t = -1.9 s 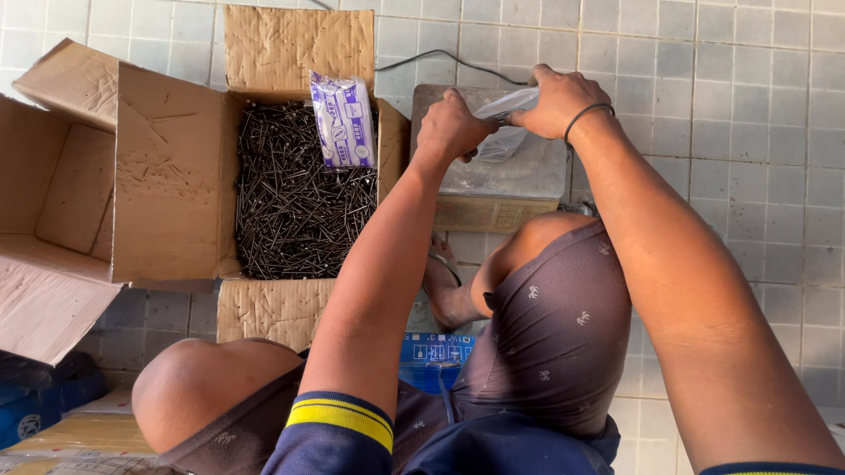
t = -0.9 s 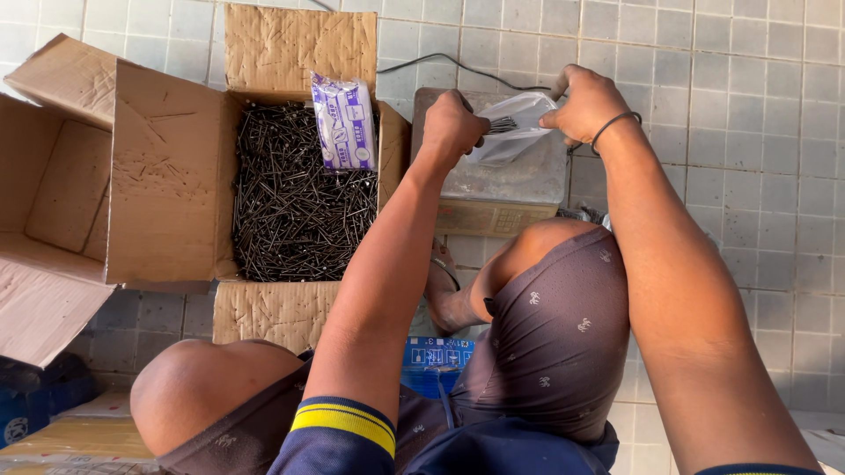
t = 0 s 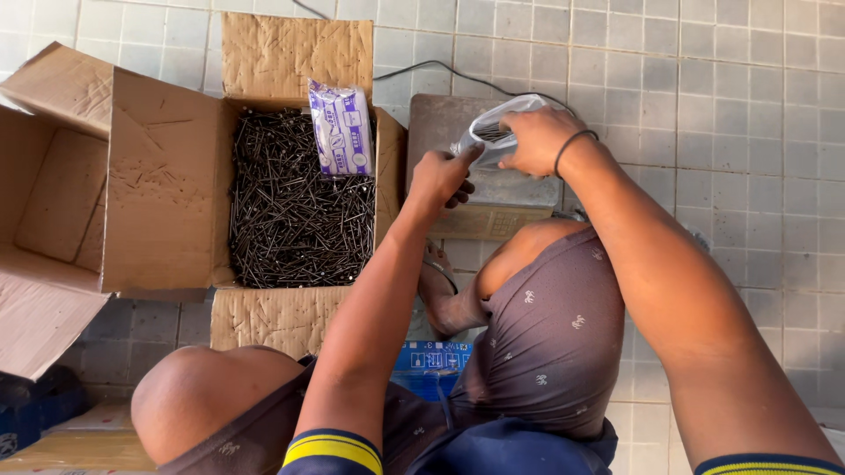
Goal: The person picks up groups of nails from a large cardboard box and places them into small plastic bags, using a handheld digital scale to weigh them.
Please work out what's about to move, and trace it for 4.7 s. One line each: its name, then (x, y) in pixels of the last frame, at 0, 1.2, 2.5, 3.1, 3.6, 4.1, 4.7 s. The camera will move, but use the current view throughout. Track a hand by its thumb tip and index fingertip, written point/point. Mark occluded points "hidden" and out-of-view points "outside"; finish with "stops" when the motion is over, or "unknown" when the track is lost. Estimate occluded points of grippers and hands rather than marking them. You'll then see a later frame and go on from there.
bunch of dark nails: (492, 132) (483, 147) stops
left hand: (483, 156)/(470, 184) (492, 157)/(479, 169) (482, 105)/(457, 136) (333, 116)/(333, 125) (76, 184)/(108, 201) (160, 198)/(169, 207) (136, 205)/(147, 213)
right hand: (503, 172)/(506, 148) (511, 117)/(548, 88) (517, 111)/(563, 78) (448, 128)/(453, 93) (265, 209)/(256, 187) (270, 251)/(246, 218) (237, 266)/(239, 248)

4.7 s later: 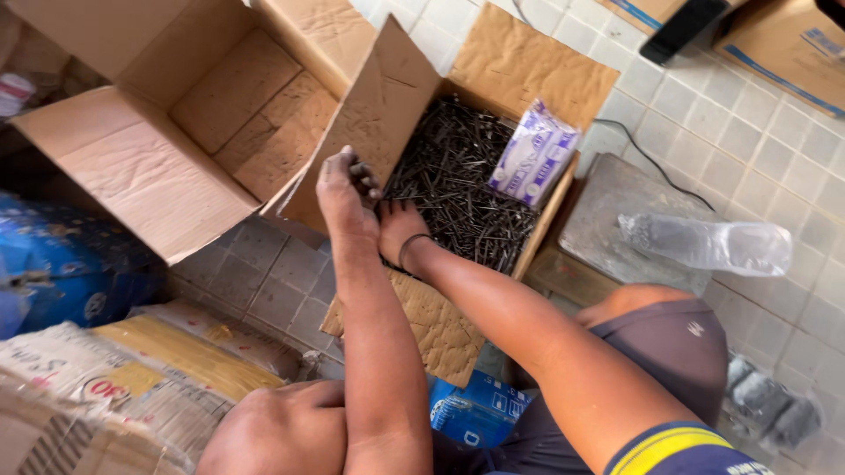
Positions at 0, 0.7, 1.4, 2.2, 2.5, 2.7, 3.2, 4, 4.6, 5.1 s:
clear plastic bag: (705, 244) (705, 244) (705, 244) (705, 244) (705, 244) (705, 244) (705, 244) (697, 239) (687, 229) (678, 227)
bunch of dark nails: hidden hidden hidden (451, 225) (464, 218) (484, 215) (558, 203) (784, 224) (750, 247) (725, 241)
left hand: (348, 146)/(353, 157) (362, 149)/(368, 158) (348, 138)/(359, 149) (440, 162)/(460, 163) (459, 171)/(472, 164) (487, 162)/(486, 154) (533, 128)/(557, 136) (699, 231)/(656, 240) (725, 246)/(708, 255) (728, 245)/(712, 262)
right hand: (373, 232)/(377, 214) (372, 237)/(383, 240) (406, 226)/(400, 226) (428, 233)/(427, 231) (445, 236)/(441, 238) (470, 234)/(461, 241) (533, 215)/(527, 214) (732, 232)/(737, 215) (695, 242)/(700, 240) (722, 247)/(703, 241)

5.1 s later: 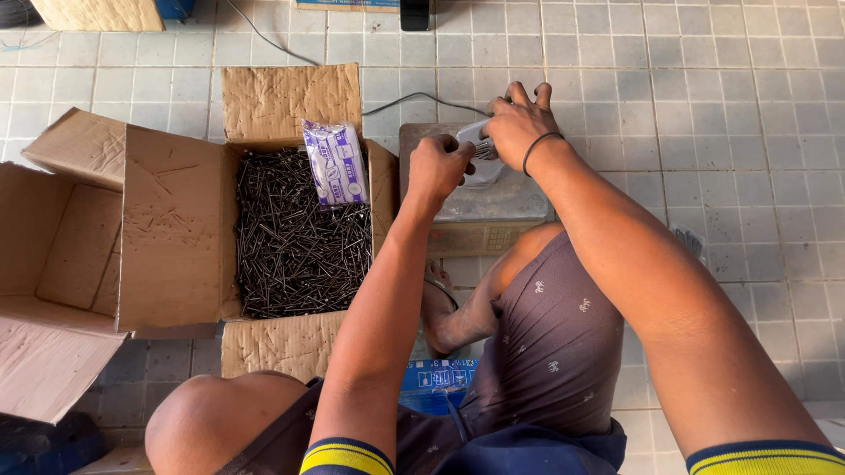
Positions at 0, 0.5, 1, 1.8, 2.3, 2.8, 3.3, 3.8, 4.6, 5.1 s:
clear plastic bag: (481, 153) (480, 156) (497, 145) stops
bunch of dark nails: hidden hidden hidden hidden hidden hidden (300, 209) (278, 196) (277, 217) (292, 215)
left hand: (472, 154)/(472, 173) (471, 137)/(455, 171) (287, 152)/(272, 184) (229, 208)/(236, 216) (213, 216)/(220, 223) (204, 220)/(210, 228) (224, 228)/(235, 227) (219, 196)/(259, 182) (255, 199)/(264, 177) (278, 202)/(290, 180)
right hand: (503, 152)/(491, 155) (490, 131)/(479, 136) (367, 175)/(363, 168) (295, 231)/(273, 212) (287, 218)/(269, 213) (290, 218)/(284, 210) (295, 218)/(297, 208) (275, 206)/(279, 209) (271, 255)/(282, 242) (284, 243)/(293, 233)

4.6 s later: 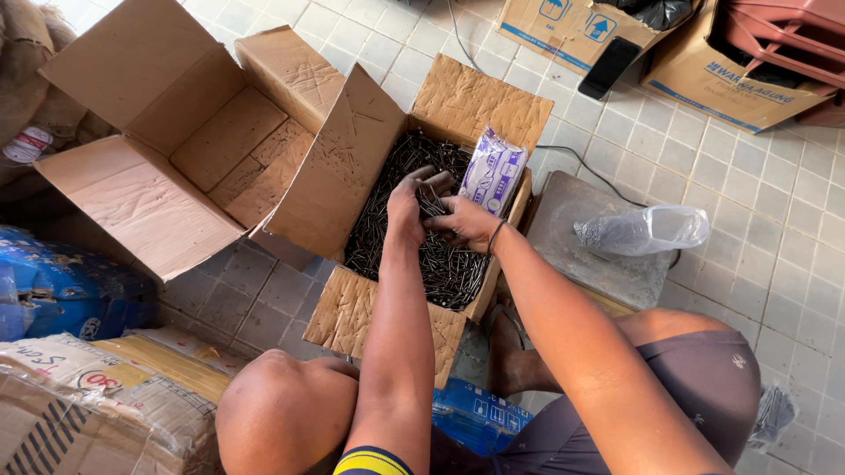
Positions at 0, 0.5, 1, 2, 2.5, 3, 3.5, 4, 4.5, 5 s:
bunch of dark nails: (432, 201) (441, 205) (449, 213) (467, 194) (442, 200) (478, 175) (686, 195) (652, 225) (647, 224) (651, 229)
left hand: (424, 177)/(436, 162) (440, 188)/(456, 175) (446, 173)/(464, 183) (415, 179)/(445, 191) (400, 188)/(428, 193) (430, 175)/(447, 177) (654, 233)/(619, 255) (652, 224)/(639, 234) (666, 211)/(647, 222) (659, 213)/(647, 227)
right hand: (413, 230)/(425, 223) (423, 225)/(429, 220) (418, 238)/(415, 228) (453, 170)/(457, 176) (420, 192)/(425, 198) (467, 196)/(476, 199) (667, 210)/(666, 188) (665, 234)/(650, 234) (656, 229)/(640, 230) (669, 239)/(655, 246)

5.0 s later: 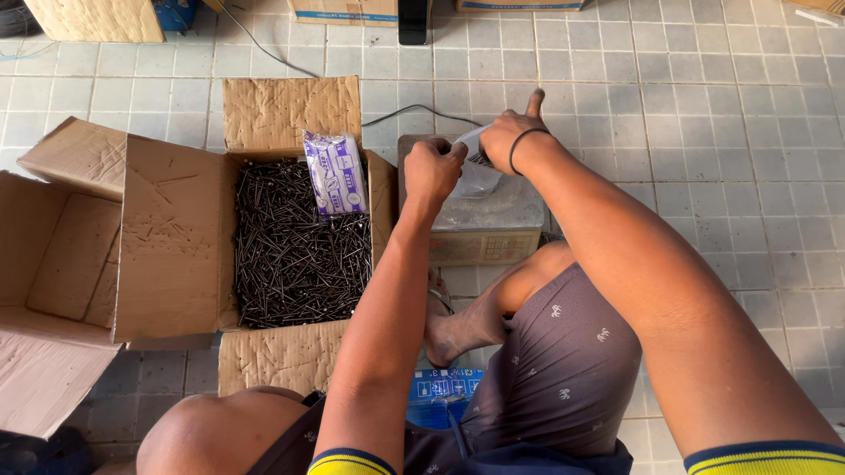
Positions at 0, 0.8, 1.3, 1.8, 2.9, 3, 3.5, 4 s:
clear plastic bag: (475, 165) (468, 167) (456, 178) stops
few dark nails: hidden hidden hidden hidden hidden hidden (294, 239) (272, 252)
left hand: (466, 146)/(466, 162) (463, 146)/(460, 165) (369, 141)/(361, 169) (242, 195)/(254, 214) (206, 230)/(216, 242) (206, 230)/(216, 242) (221, 231)/(232, 238) (249, 249)/(268, 239)
right hand: (498, 160)/(494, 171) (496, 169)/(492, 174) (410, 165)/(412, 156) (324, 234)/(313, 225) (298, 243)/(316, 249) (306, 240)/(307, 244) (299, 244)/(302, 251) (270, 255)/(264, 248)

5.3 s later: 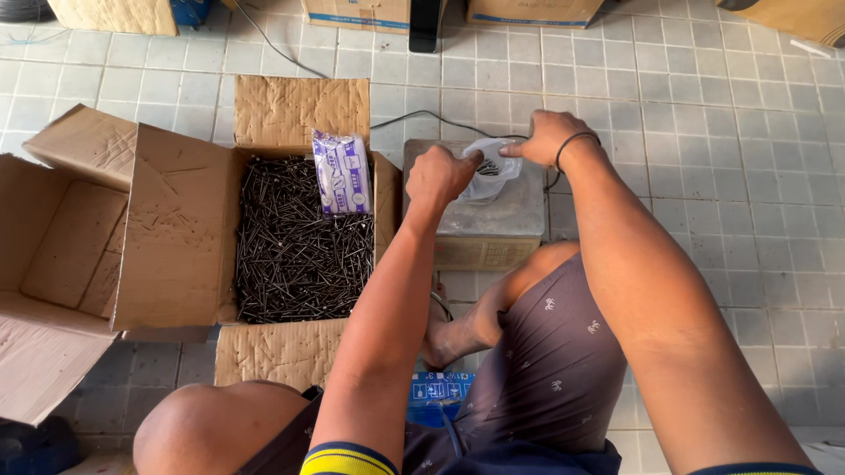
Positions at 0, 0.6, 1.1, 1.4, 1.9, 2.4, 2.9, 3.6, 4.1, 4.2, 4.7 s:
clear plastic bag: (487, 170) (492, 167) (487, 169) (489, 169) (385, 170) (232, 266) (256, 265) (254, 254) (263, 256) stops
left hand: (480, 155)/(459, 185) (466, 168)/(469, 181) (474, 171)/(463, 166) (471, 172)/(466, 171) (341, 183)/(357, 189) (186, 287)/(202, 282) (228, 275)/(232, 269) (224, 254)/(237, 247) (268, 271)/(211, 254) (286, 287)/(236, 253) (254, 241)/(261, 235)
right hand: (493, 160)/(530, 141) (513, 126)/(521, 119) (485, 153)/(521, 160) (510, 131)/(520, 145) (423, 116)/(434, 134) (262, 200)/(284, 205) (268, 211)/(284, 229) (323, 279)/(296, 220) (251, 262)/(262, 249) (250, 258)/(262, 248) (257, 231)/(258, 234)

